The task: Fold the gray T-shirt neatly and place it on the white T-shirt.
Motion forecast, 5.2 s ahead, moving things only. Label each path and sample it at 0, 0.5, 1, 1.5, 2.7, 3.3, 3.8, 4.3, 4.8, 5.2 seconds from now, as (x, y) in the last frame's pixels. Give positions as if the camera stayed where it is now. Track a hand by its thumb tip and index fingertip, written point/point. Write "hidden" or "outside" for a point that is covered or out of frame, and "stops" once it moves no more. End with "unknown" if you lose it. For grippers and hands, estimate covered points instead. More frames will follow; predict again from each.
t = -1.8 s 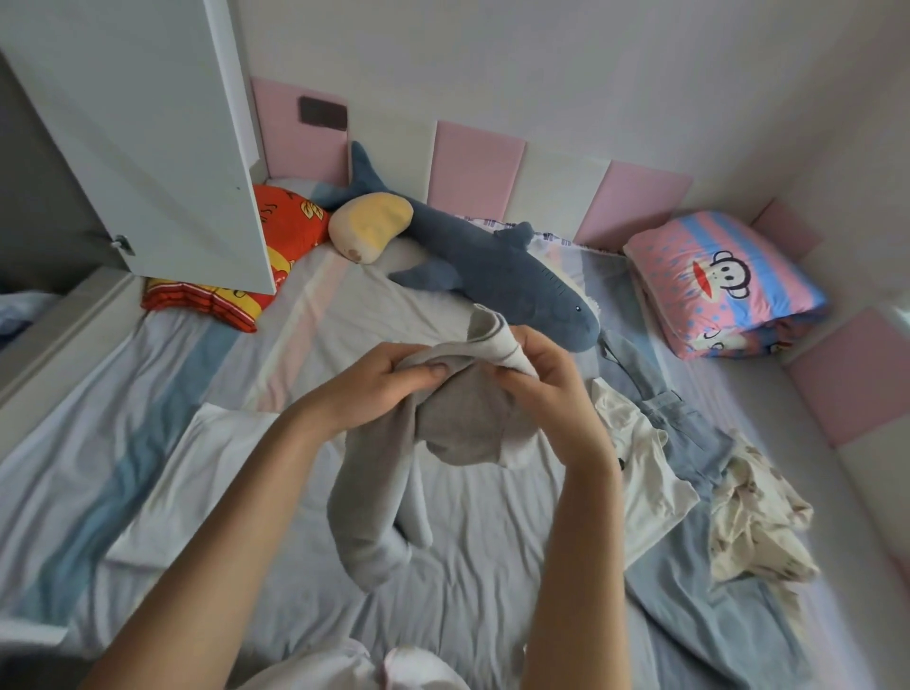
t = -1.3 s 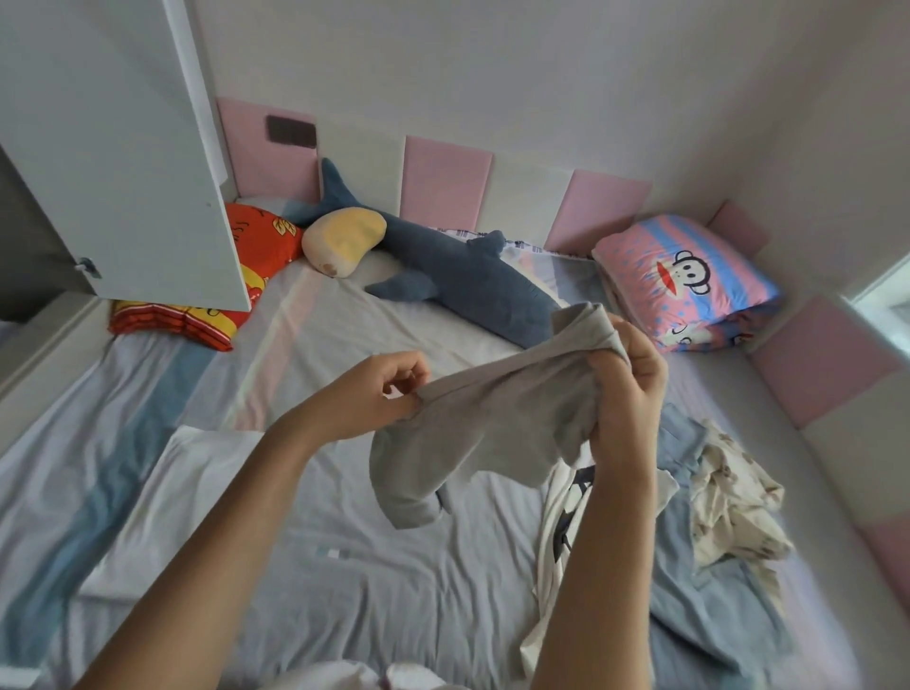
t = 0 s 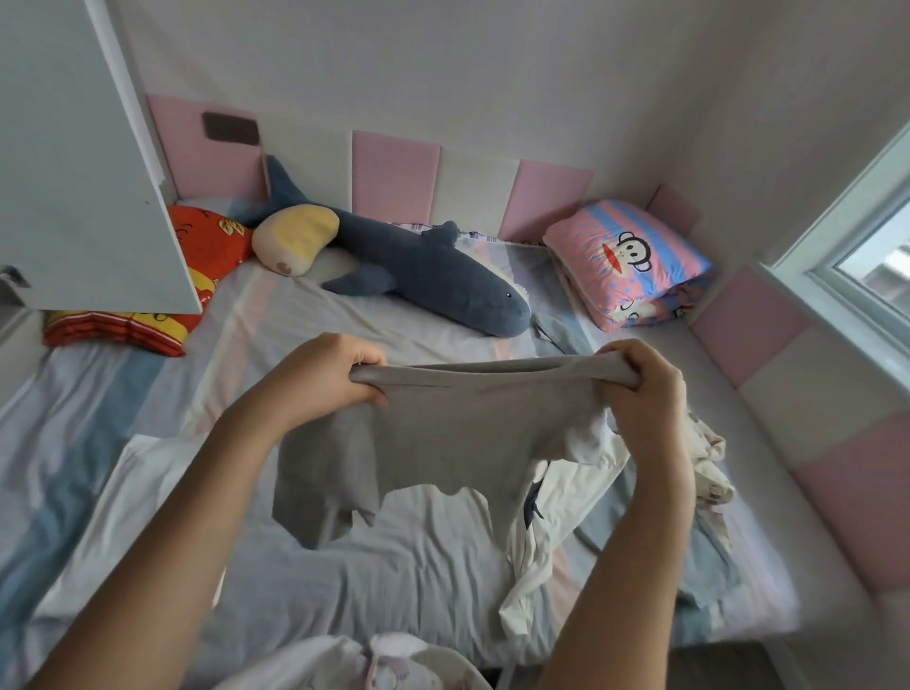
gray T-shirt with yellow lettering: (448, 434) (460, 444) (450, 456) (426, 371) (369, 359) (362, 484) (366, 537) (364, 511) stops
left hand: (386, 399)/(377, 391) (358, 439)/(353, 433) (318, 430)/(305, 423) (294, 287)/(274, 284) (256, 312)/(266, 305) (253, 554)/(276, 549) (299, 488)/(280, 483) (314, 434)/(314, 426) (336, 449)/(331, 426) (334, 553)/(333, 521)
right hand: (608, 388)/(595, 361) (615, 328)/(619, 356) (634, 327)/(615, 325) (643, 325)/(642, 315) (513, 371)/(505, 363) (471, 531)/(453, 513) (432, 492)/(441, 488) (436, 437)/(434, 433) (428, 456)/(431, 437) (420, 543)/(419, 519)

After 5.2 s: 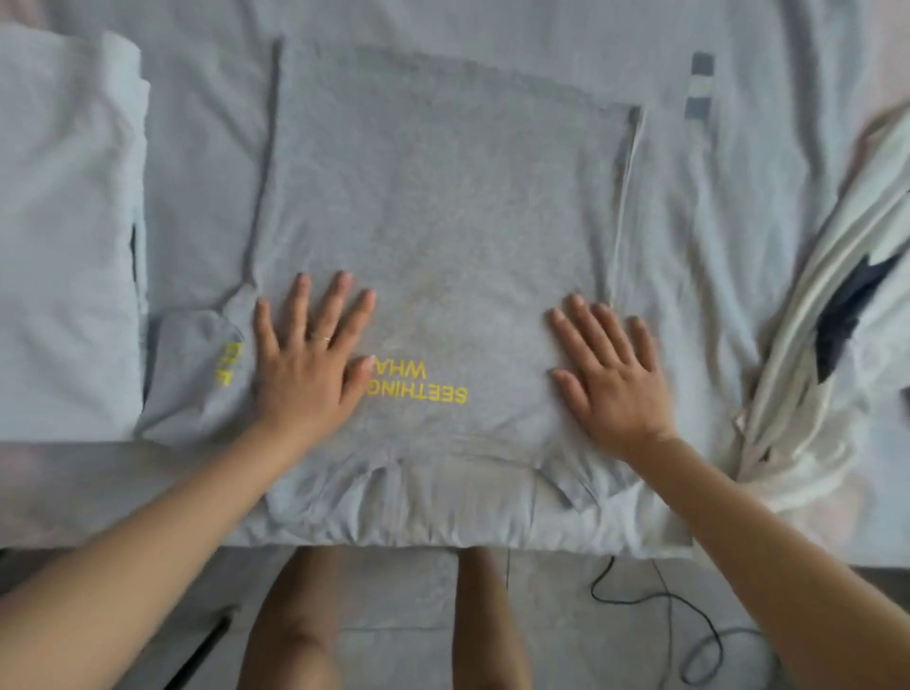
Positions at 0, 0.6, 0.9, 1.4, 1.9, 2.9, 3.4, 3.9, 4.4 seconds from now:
gray T-shirt with yellow lettering: (441, 285) (427, 306) (434, 315) (426, 294) (432, 291) (431, 285) (428, 268) (405, 269) (427, 277)
left hand: (370, 358)/(365, 293) (636, 522)/(579, 388) (541, 439)/(537, 426) (490, 378)/(485, 386) (532, 459)/(510, 375) (511, 465)/(477, 350) (195, 422)/(150, 372) (167, 382)/(165, 397) (272, 352)/(313, 313)
right hand: (553, 366)/(556, 312) (638, 414)/(649, 415) (609, 380)/(588, 311) (553, 352)/(563, 345) (571, 343)/(577, 322) (506, 453)/(516, 380) (357, 445)/(348, 377) (299, 409)/(284, 358) (415, 416)/(436, 385)

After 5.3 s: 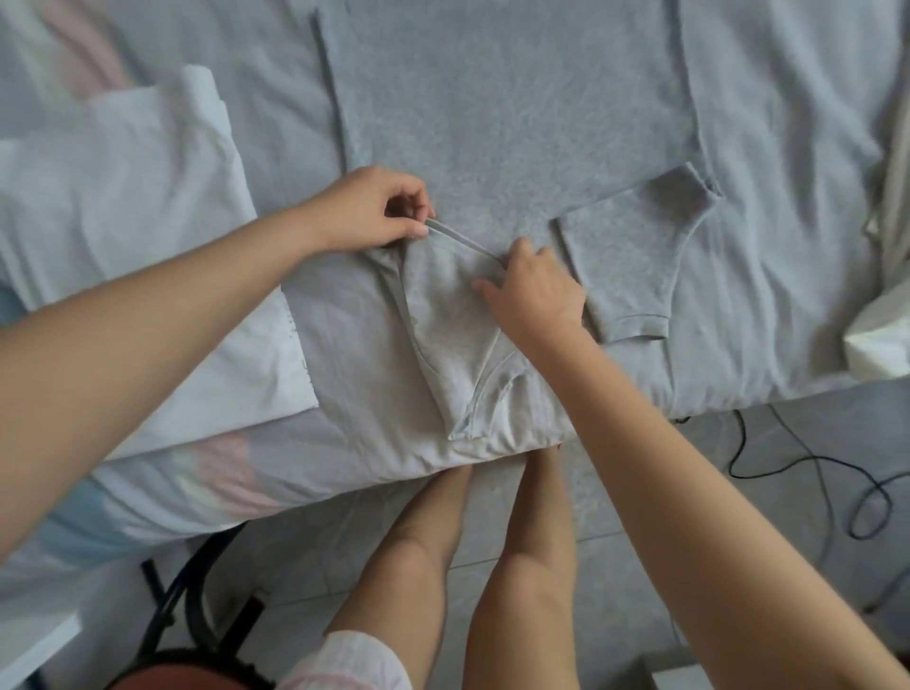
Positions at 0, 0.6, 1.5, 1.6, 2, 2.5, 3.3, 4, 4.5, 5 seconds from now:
gray T-shirt with yellow lettering: (526, 171) (521, 163) (524, 170) (524, 170) (522, 175) (540, 279) (530, 276) (542, 273) (532, 274) (448, 292)
left hand: (422, 232)/(421, 223) (434, 231)/(425, 223) (449, 384)/(478, 283) (434, 424)/(489, 339) (431, 365)/(498, 351) (427, 310)/(435, 290) (399, 219)/(390, 220) (414, 333)/(388, 328) (390, 360)/(416, 334) (433, 365)/(410, 359)
right hand: (482, 274)/(515, 255) (499, 267)/(519, 268) (533, 297)/(541, 233) (561, 341)/(583, 262) (663, 311)/(611, 277) (667, 314)/(651, 298) (657, 238)/(666, 235) (712, 291)/(705, 279) (666, 286)/(682, 246) (478, 290)/(487, 223)

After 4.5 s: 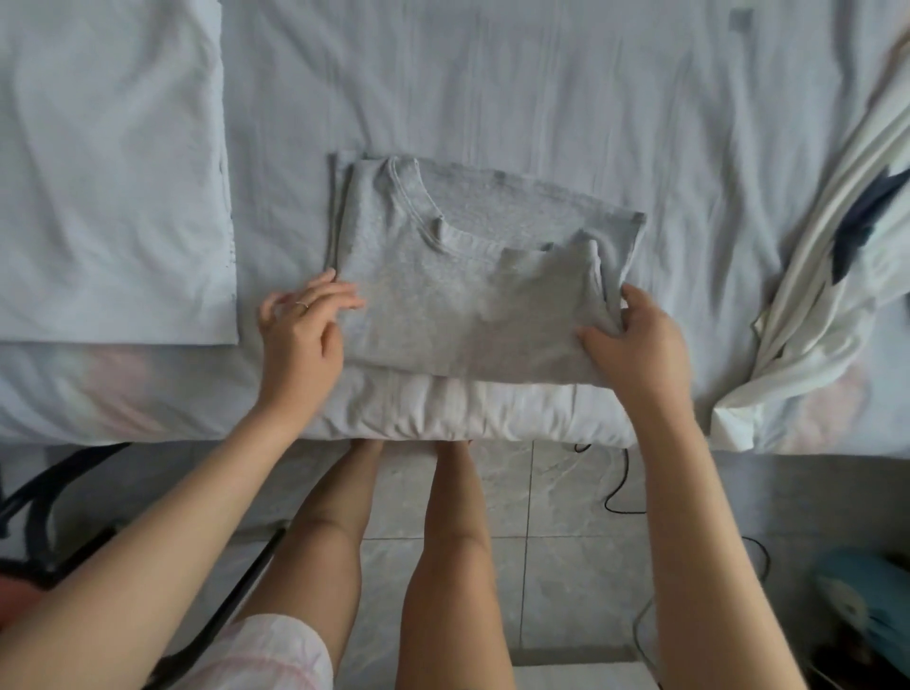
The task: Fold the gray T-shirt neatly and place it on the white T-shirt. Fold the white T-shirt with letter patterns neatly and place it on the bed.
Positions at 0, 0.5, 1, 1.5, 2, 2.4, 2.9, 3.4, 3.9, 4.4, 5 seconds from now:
gray T-shirt with yellow lettering: (476, 277) (396, 270) (386, 273) (371, 273) (323, 271) (37, 192) (28, 210) (0, 223) stops
white T-shirt with dark letter print: (846, 263) (846, 263) (846, 263) (846, 263) (846, 263) (846, 263) (846, 263) (846, 263) (846, 263) (846, 263) outside
left hand: (323, 319)/(356, 301) (364, 336)/(343, 324) (332, 339)/(325, 336) (308, 333)/(294, 316) (277, 282)/(263, 238) (4, 240)/(3, 269) outside (169, 301)/(52, 231) (175, 299)/(26, 224) (512, 375)/(381, 344) (619, 408)/(512, 312)
right hand: (587, 324)/(610, 293) (425, 277)/(450, 219) (390, 177)/(382, 164) (417, 165)/(457, 129) (360, 267)/(368, 255) (130, 220)/(130, 213) (190, 224)/(206, 210) (102, 108)/(95, 30) (103, 101)/(92, 38) (632, 333)/(671, 264) (715, 453)/(693, 441)

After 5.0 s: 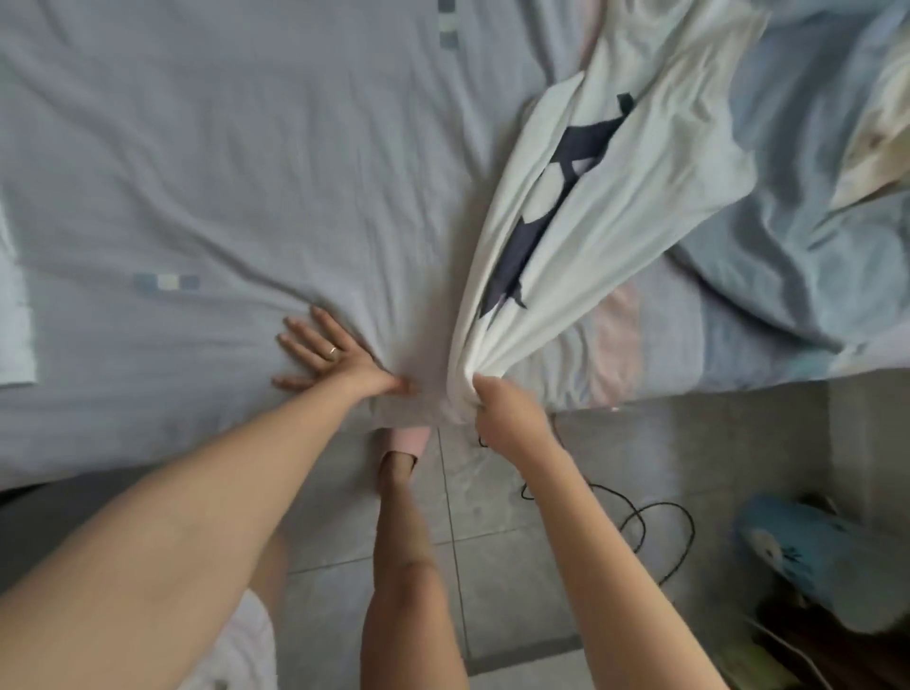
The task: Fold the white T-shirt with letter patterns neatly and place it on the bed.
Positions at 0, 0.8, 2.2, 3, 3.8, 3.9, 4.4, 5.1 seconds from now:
right hand: (496, 408)/(481, 401) outside/(74, 111) unknown

